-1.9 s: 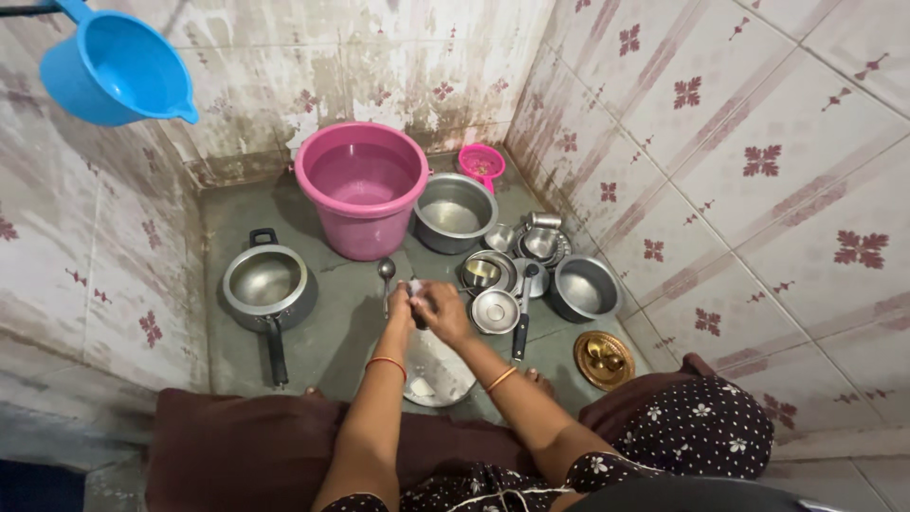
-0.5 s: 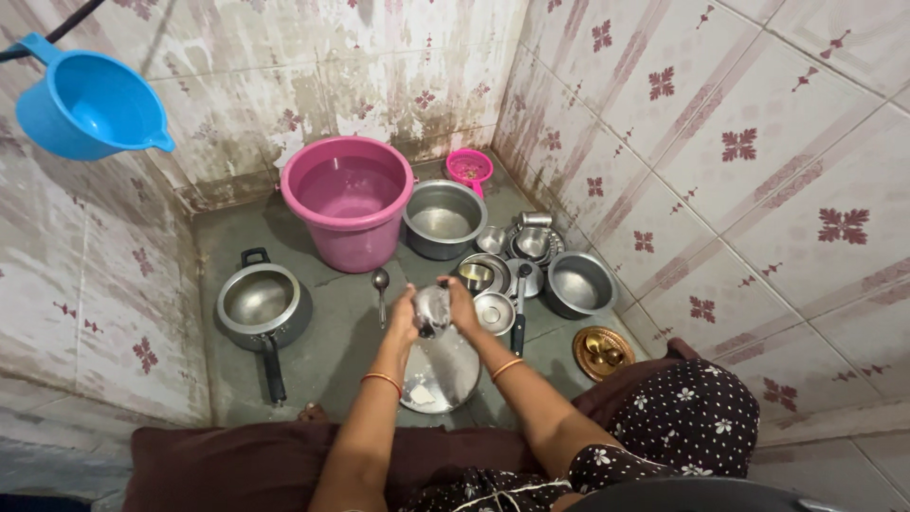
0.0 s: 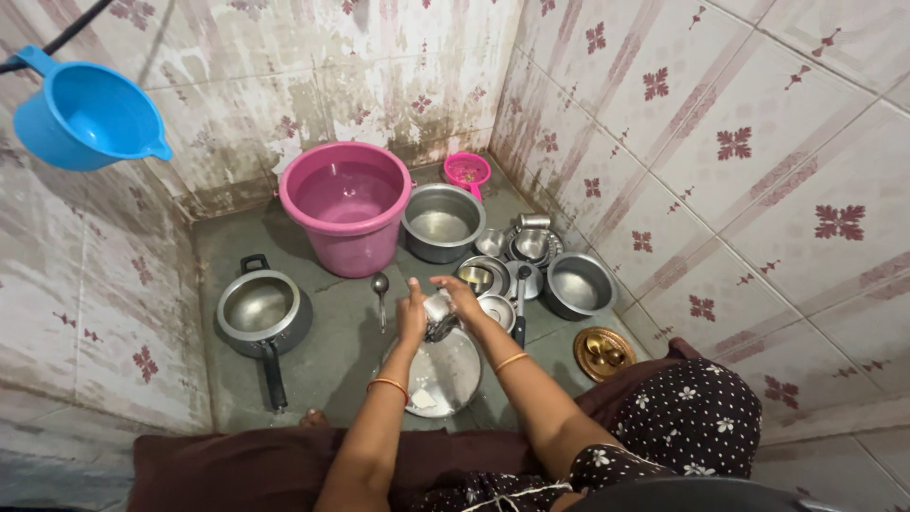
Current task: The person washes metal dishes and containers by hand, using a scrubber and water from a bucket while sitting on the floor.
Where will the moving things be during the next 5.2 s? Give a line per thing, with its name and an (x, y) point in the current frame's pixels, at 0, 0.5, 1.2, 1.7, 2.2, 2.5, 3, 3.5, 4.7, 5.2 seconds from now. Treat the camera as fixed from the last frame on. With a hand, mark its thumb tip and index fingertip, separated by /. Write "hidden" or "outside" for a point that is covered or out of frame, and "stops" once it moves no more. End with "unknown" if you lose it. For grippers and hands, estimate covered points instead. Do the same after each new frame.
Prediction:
small steel bowl: (437, 309) (423, 309) (426, 311) (429, 307) (426, 297) (406, 293) (396, 305) (390, 292) (393, 285) (399, 288)
dark soapy scrubber: (441, 327) (426, 328) (429, 329) (431, 327) (429, 315) (432, 289) (397, 294) (391, 293) (386, 307) (394, 310)
left hand: (413, 282)/(428, 308) (395, 273)/(408, 301) (408, 275)/(414, 302) (411, 271)/(418, 298) (382, 263)/(399, 282) (368, 288)/(396, 275) (383, 288)/(406, 284) (365, 279)/(391, 280) (377, 275)/(387, 263) (384, 280)/(389, 262)
right hand: (441, 276)/(429, 278) (433, 274)/(426, 274) (437, 277)/(432, 277) (444, 271)/(438, 273) (450, 273)/(440, 273) (441, 270)/(431, 273) (394, 302)/(394, 273) (386, 335)/(386, 294) (404, 340)/(380, 306) (412, 328)/(390, 307)

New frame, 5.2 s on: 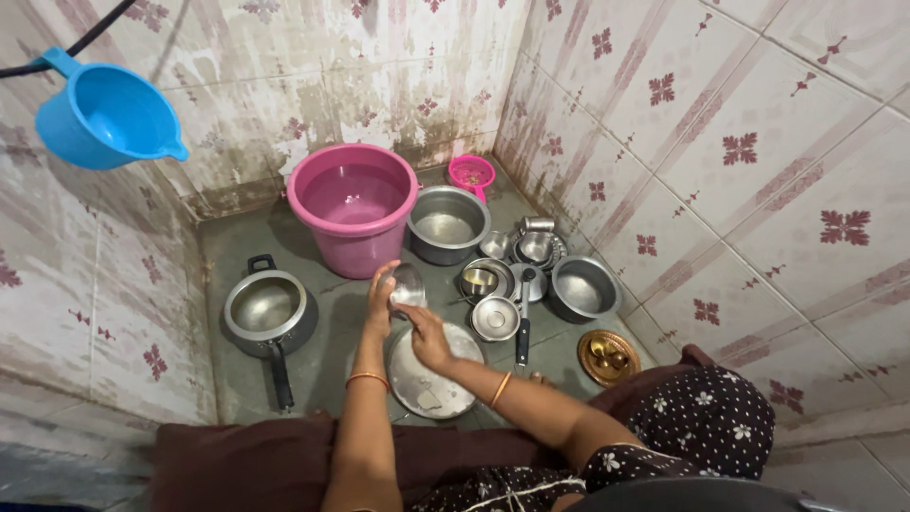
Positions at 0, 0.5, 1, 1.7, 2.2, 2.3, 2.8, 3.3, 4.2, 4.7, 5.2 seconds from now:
small steel bowl: (405, 289) (408, 300) (412, 298) (406, 297) (408, 307) (406, 306) (413, 292) (415, 299) (415, 306) (417, 298) (412, 298)
dark soapy scrubber: (400, 310) (422, 291) (416, 292) (413, 275) (414, 293) (418, 284) (413, 303) (417, 325) (421, 305) (418, 296) (409, 301)
left hand: (391, 280)/(395, 262) (399, 281)/(407, 271) (392, 283)/(400, 269) (392, 283)/(402, 268) (396, 284)/(405, 274) (394, 283)/(407, 276) (399, 278)/(403, 266) (413, 286)/(412, 274) (406, 291)/(414, 278) (396, 287)/(414, 277) (388, 280)/(410, 282)
right hand: (418, 328)/(396, 307) (430, 320)/(409, 305) (427, 298)/(424, 282) (424, 287)/(423, 283) (430, 317)/(408, 304) (433, 310)/(411, 296) (432, 325)/(409, 311) (424, 344)/(414, 324) (433, 331)/(415, 318) (427, 334)/(409, 298) (421, 342)/(399, 316)

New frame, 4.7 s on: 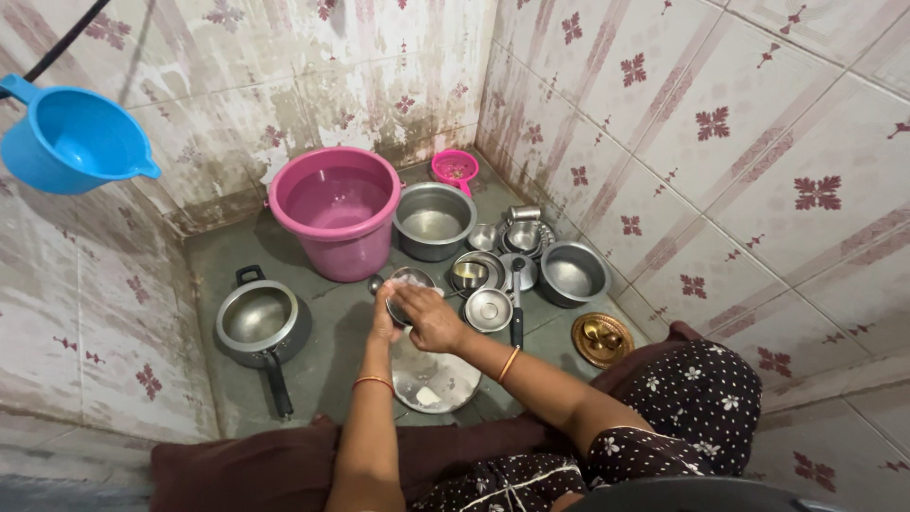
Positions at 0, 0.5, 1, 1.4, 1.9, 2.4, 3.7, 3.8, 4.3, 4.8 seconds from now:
small steel bowl: (408, 294) (403, 295) (399, 294) (400, 293) (400, 295) (429, 310) (425, 298) (425, 291) stops
dark soapy scrubber: (407, 292) (398, 298) (394, 302) (397, 289) (404, 293) (427, 282) (430, 292) (435, 287) (433, 287) (433, 306)
left hand: (386, 285)/(404, 274) (378, 279)/(400, 278) (371, 282)/(395, 279) (373, 279)/(398, 280) (381, 278)/(402, 277) (416, 293)/(422, 279) (411, 291)/(419, 273) (411, 284)/(412, 268) (412, 289)/(416, 269) (413, 294)/(418, 294)
right hand: (419, 329)/(397, 295) (413, 337)/(389, 313) (400, 337)/(392, 289) (390, 339)/(384, 305) (408, 312)/(412, 307) (428, 293)/(437, 283) (437, 299)/(441, 287) (427, 292)/(426, 293) (435, 294)/(441, 291) (432, 294)/(432, 282)

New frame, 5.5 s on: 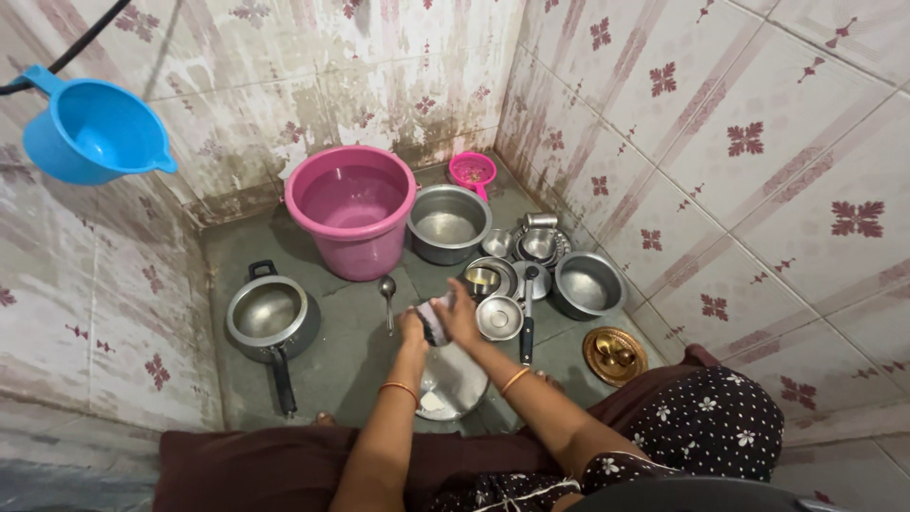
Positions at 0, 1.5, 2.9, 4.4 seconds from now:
small steel bowl: (431, 321) (425, 311) (357, 302) (357, 302)
dark soapy scrubber: (437, 319) (431, 326) (462, 242) (524, 263)
large round steel plate: (444, 375) (444, 375) (444, 375) (368, 282)
wide aluminium pot: (449, 223) (449, 223) (440, 208) (483, 280)
small pale soap piece: (429, 401) (429, 401) (429, 401) (382, 320)
left hand: (411, 299)/(416, 297) (377, 303)/(407, 295) (386, 348)/(381, 334) (303, 289)/(303, 290)
right hand: (433, 300)/(451, 278) (449, 288)/(435, 293) (455, 245)/(460, 226) (506, 266)/(526, 259)

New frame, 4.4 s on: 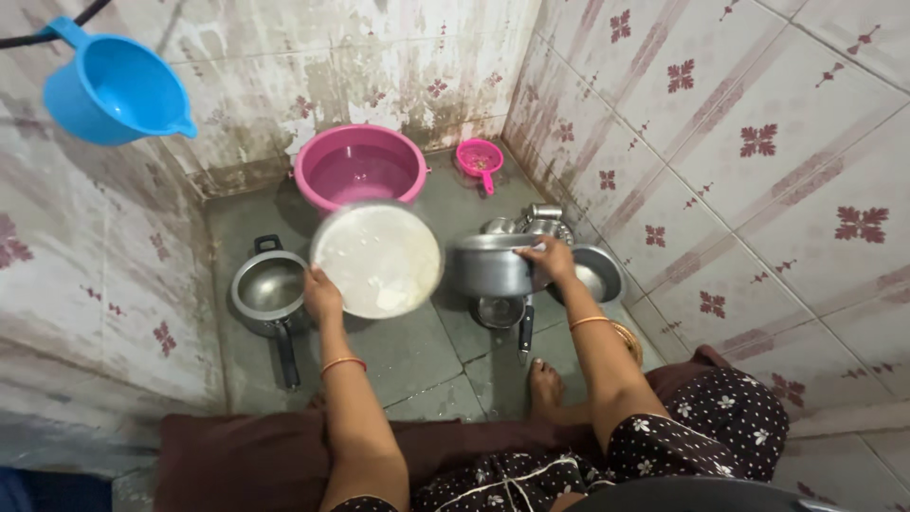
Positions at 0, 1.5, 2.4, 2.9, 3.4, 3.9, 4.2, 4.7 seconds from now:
dark soapy scrubber: (535, 250) (483, 298) (390, 268) (450, 236) (431, 233) (414, 299) (436, 231) (398, 263)
large round steel plate: (377, 260) (435, 266) (432, 289) (431, 271) (429, 271) (430, 264) (433, 267) (436, 274)
wide aluminium pot: (499, 265) (431, 332) stops
small pale soap piece: (388, 299) (439, 333) stops
left hand: (313, 263)/(311, 264) (401, 274)/(402, 260) (380, 258)/(384, 249) (388, 245)/(388, 232) (379, 245)/(379, 233) (375, 243)/(377, 231) (378, 243)/(381, 232) (379, 246)/(384, 235)
right hand: (517, 252)/(535, 247) (479, 309)/(475, 295) (383, 313)/(381, 284) (435, 239)/(460, 224) (420, 240)/(431, 217) (416, 309)/(412, 281) (434, 236)/(444, 210) (393, 313)/(381, 281)

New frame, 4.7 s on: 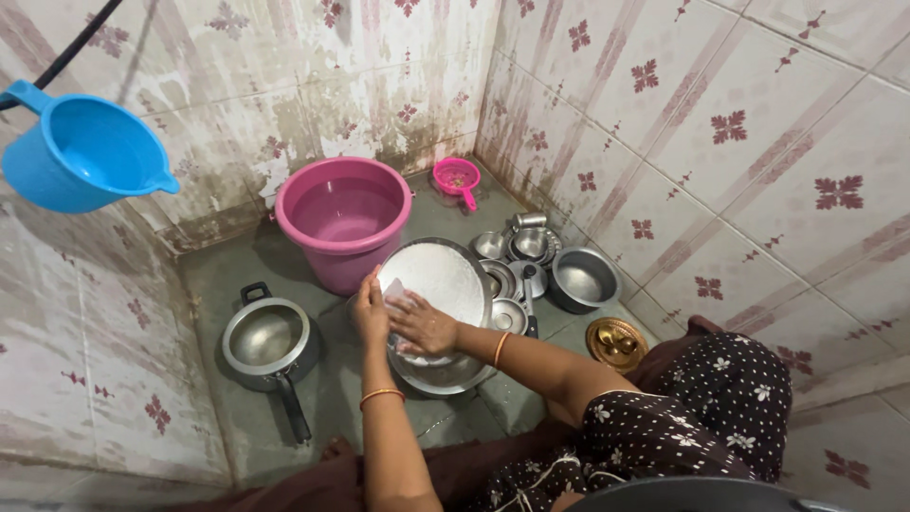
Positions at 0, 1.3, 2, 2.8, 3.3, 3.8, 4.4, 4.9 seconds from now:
dark soapy scrubber: (395, 294) (390, 298) (395, 293) (419, 284) (403, 318) (427, 272) (407, 261) (447, 292)
large round steel plate: (432, 299) (425, 292) (427, 284) (418, 281) (422, 286) (422, 287) (430, 296) (427, 289)
right hand: (398, 345)/(381, 315) (400, 348)/(380, 318) (400, 341)/(384, 308) (423, 293)/(428, 264) (419, 337)/(395, 323) (438, 293)/(422, 265) (410, 274)/(410, 242) (456, 312)/(443, 300)

